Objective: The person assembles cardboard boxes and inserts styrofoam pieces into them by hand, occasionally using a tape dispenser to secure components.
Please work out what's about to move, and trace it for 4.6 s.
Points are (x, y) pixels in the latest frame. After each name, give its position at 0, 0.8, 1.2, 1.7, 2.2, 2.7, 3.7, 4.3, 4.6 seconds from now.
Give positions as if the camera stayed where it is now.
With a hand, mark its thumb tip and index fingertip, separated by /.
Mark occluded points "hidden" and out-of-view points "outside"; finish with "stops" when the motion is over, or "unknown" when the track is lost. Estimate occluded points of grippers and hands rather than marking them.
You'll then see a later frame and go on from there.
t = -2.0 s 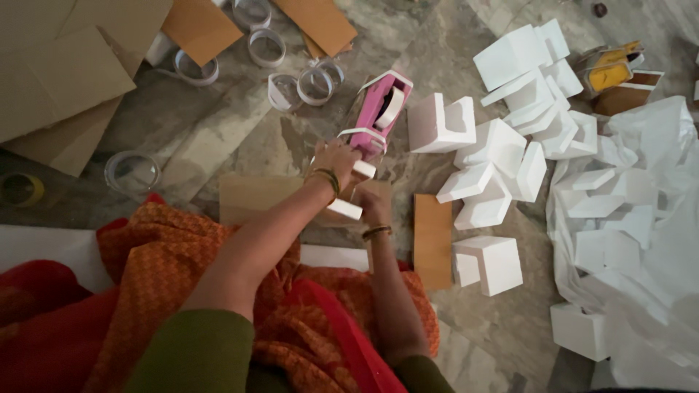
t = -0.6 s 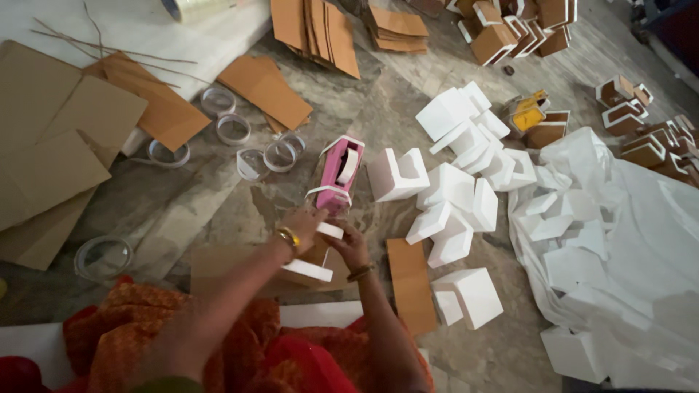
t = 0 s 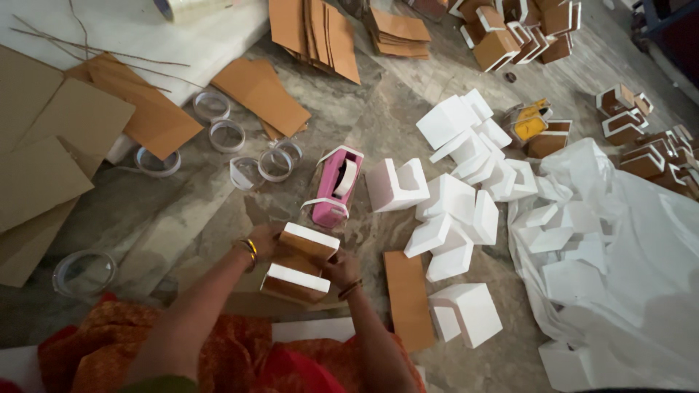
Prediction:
cardboard-covered U-shaped foam piece: (299, 263) (311, 275) (296, 285) (304, 278) (307, 269) (300, 267) (303, 283) (296, 293) (297, 292)
left hand: (293, 251)/(293, 234) (290, 310)/(287, 254) (298, 264)/(285, 227) (312, 237)/(307, 222) (327, 236)/(320, 242) (313, 257)/(306, 256) (334, 227)/(315, 235) (308, 242)/(303, 240) (299, 255)/(300, 245)
right hand: (313, 261)/(319, 252) (336, 266)/(345, 242) (314, 276)/(329, 242) (325, 271)/(333, 241) (323, 263)/(331, 239) (323, 268)/(333, 237) (325, 280)/(335, 250) (321, 286)/(327, 256) (320, 283)/(324, 256)

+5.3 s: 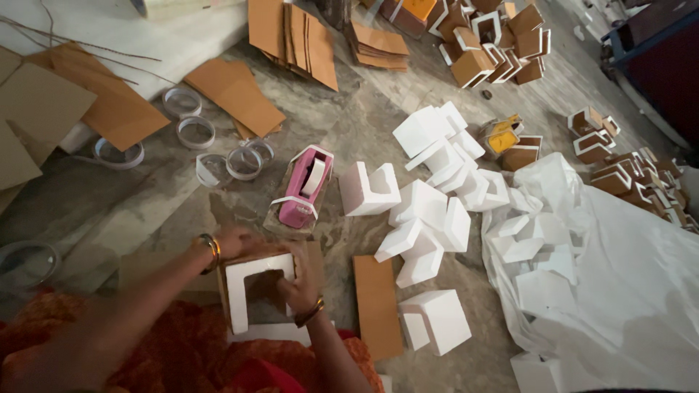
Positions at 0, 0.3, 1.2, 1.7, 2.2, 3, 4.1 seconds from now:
cardboard-covered U-shaped foam piece: (259, 289) (261, 283) (278, 252) (242, 270) outside hidden hidden
long brown cardboard strip: (197, 282) (197, 282) (197, 282) (197, 282) (197, 282) (243, 276) (249, 281)
left hand: (261, 242)/(264, 239) (275, 259)/(269, 248) (260, 246)/(259, 229) (219, 277)/(213, 253) unknown
right hand: (286, 279)/(285, 245) (284, 274)/(290, 240) (324, 264)/(325, 244) (303, 289)/(299, 275) outside (317, 277)/(320, 267) (405, 269)/(426, 271)

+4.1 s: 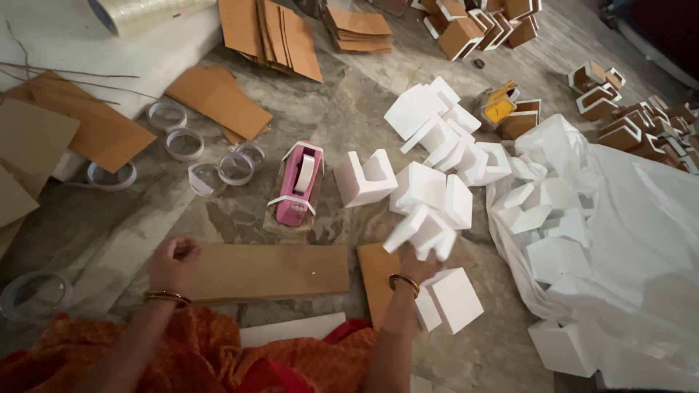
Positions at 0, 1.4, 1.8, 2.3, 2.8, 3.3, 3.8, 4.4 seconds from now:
white U-shaped foam piece: (422, 233) (287, 262) (285, 260) (276, 262) (273, 262) (275, 268) (274, 253) (280, 265)
long brown cardboard strip: (260, 272) (262, 254) (260, 254) (262, 256) (298, 282) (286, 297) (292, 283) (266, 286)
left hand: (194, 247)/(189, 242) (208, 271)/(194, 261) (221, 266)/(215, 258) (257, 275)/(248, 269) (249, 277)/(235, 269) (252, 274)/(243, 264) (283, 291)/(261, 238) (263, 303)/(279, 247)
right hand: (411, 242)/(432, 241) (305, 269)/(304, 231) (303, 268)/(313, 226) (290, 270)/(300, 231) (344, 264)/(353, 255) (320, 265)/(303, 261) (327, 262)/(319, 257) (360, 278)/(395, 257)

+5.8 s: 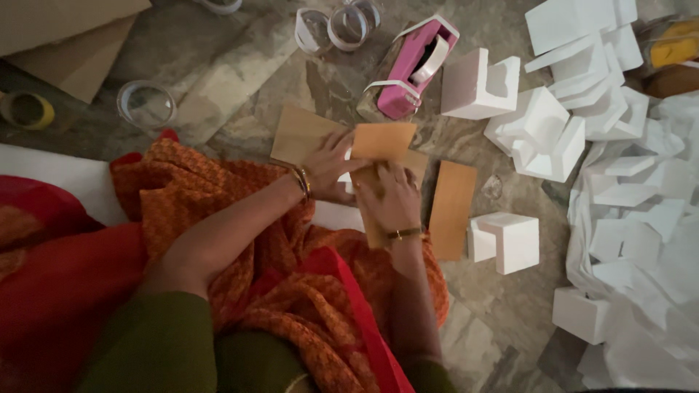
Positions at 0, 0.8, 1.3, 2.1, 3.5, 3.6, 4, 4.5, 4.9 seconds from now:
white U-shaped foam piece: (349, 175) (370, 167) (369, 170) (377, 175) (372, 174) stops
left hand: (355, 199)/(367, 163) (351, 204)/(362, 154) (345, 202)/(371, 152) (347, 199)/(391, 144) (392, 143)/(386, 137) (378, 158)/(373, 156) (361, 157)/(358, 119) (400, 123)/(380, 121) (370, 142)/(365, 134)
right hand: (361, 188)/(380, 164) (363, 201)/(370, 185) (365, 179)/(368, 180) (389, 169)/(403, 138) (373, 209)/(381, 163) (374, 209)/(382, 162) (376, 207)/(386, 168) (375, 210)/(385, 170) (375, 213)/(381, 170)

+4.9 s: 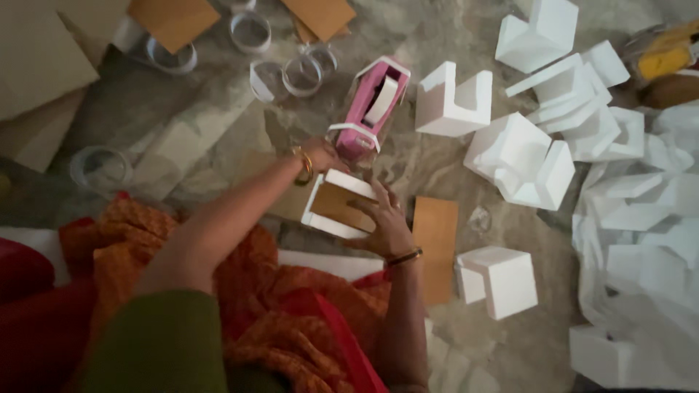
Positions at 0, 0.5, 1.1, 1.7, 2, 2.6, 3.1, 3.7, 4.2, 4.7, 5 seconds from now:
white U-shaped foam piece: (341, 205) (339, 192) (338, 181) (343, 179) (342, 179) (335, 190) (339, 184) (332, 183) (331, 194) (349, 204) (350, 200)
long brown cardboard strip: hidden hidden hidden hidden hidden hidden hidden (332, 215) (299, 191) (321, 215) (334, 228)
short orange-brown cardboard strip: (341, 205) (343, 201) (347, 181) (350, 187) (348, 187) (338, 192) (346, 192) (342, 188) (333, 193) (351, 210) (349, 199)
left hand: (346, 174)/(342, 167) (327, 228)/(348, 174) (330, 221)/(350, 160) (337, 215)/(352, 159) (330, 213)/(353, 160) (323, 215)/(322, 201) (322, 216)/(325, 198) (327, 221)/(334, 195) (333, 239)/(326, 209) (361, 192)/(360, 191) (374, 131)/(362, 134)
right hand: (348, 245)/(350, 202) (333, 230)/(341, 188) (391, 132)/(392, 133) (361, 182)/(360, 185) (360, 177)/(369, 178) (382, 161)/(376, 155) (370, 164)/(358, 161) (363, 218)/(357, 211) (349, 201)/(364, 184) (371, 189)/(367, 168) (378, 193)/(374, 171)

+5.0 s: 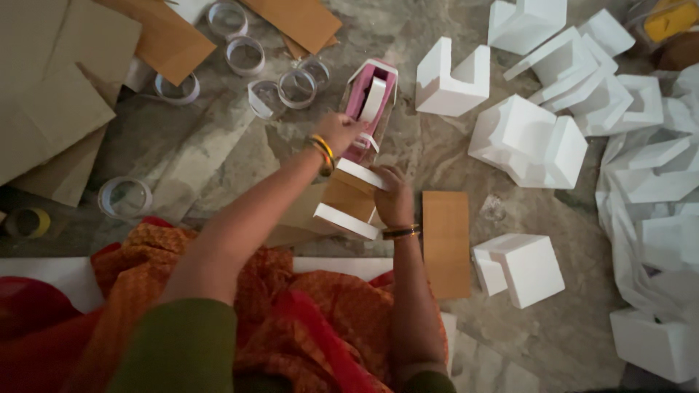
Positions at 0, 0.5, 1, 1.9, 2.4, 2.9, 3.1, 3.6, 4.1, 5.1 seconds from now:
white U-shaped foam piece: (353, 200) (352, 204) (353, 208) (334, 203) (336, 193) (341, 192) (331, 190) (335, 185) (332, 196) (343, 186)
long brown cardboard strip: (341, 229) (346, 236) (337, 234) (321, 231) (328, 227) (333, 223) (327, 222) (328, 216) (326, 202) (320, 169)
short orange-brown cardboard strip: (352, 199) (354, 205) (351, 205) (336, 205) (340, 197) (349, 198) (341, 195) (345, 191) (338, 199) (340, 192)
left hand: (369, 128)/(359, 133) (344, 198)/(334, 173) (352, 172)/(349, 157) (341, 181)/(343, 154) (352, 187)/(350, 160) (349, 186)/(344, 160) (347, 174)/(347, 161) (348, 181)/(345, 165) (346, 184)/(346, 165) (331, 187)/(320, 164)
right hand: (380, 189)/(374, 167) (369, 192)/(369, 170) (372, 196)/(371, 174) (350, 185)/(349, 170) (382, 137)/(380, 135) (366, 191)/(363, 192) (369, 182)/(366, 181) (366, 157)/(363, 154) (378, 182)/(373, 180) (341, 208)/(378, 174)

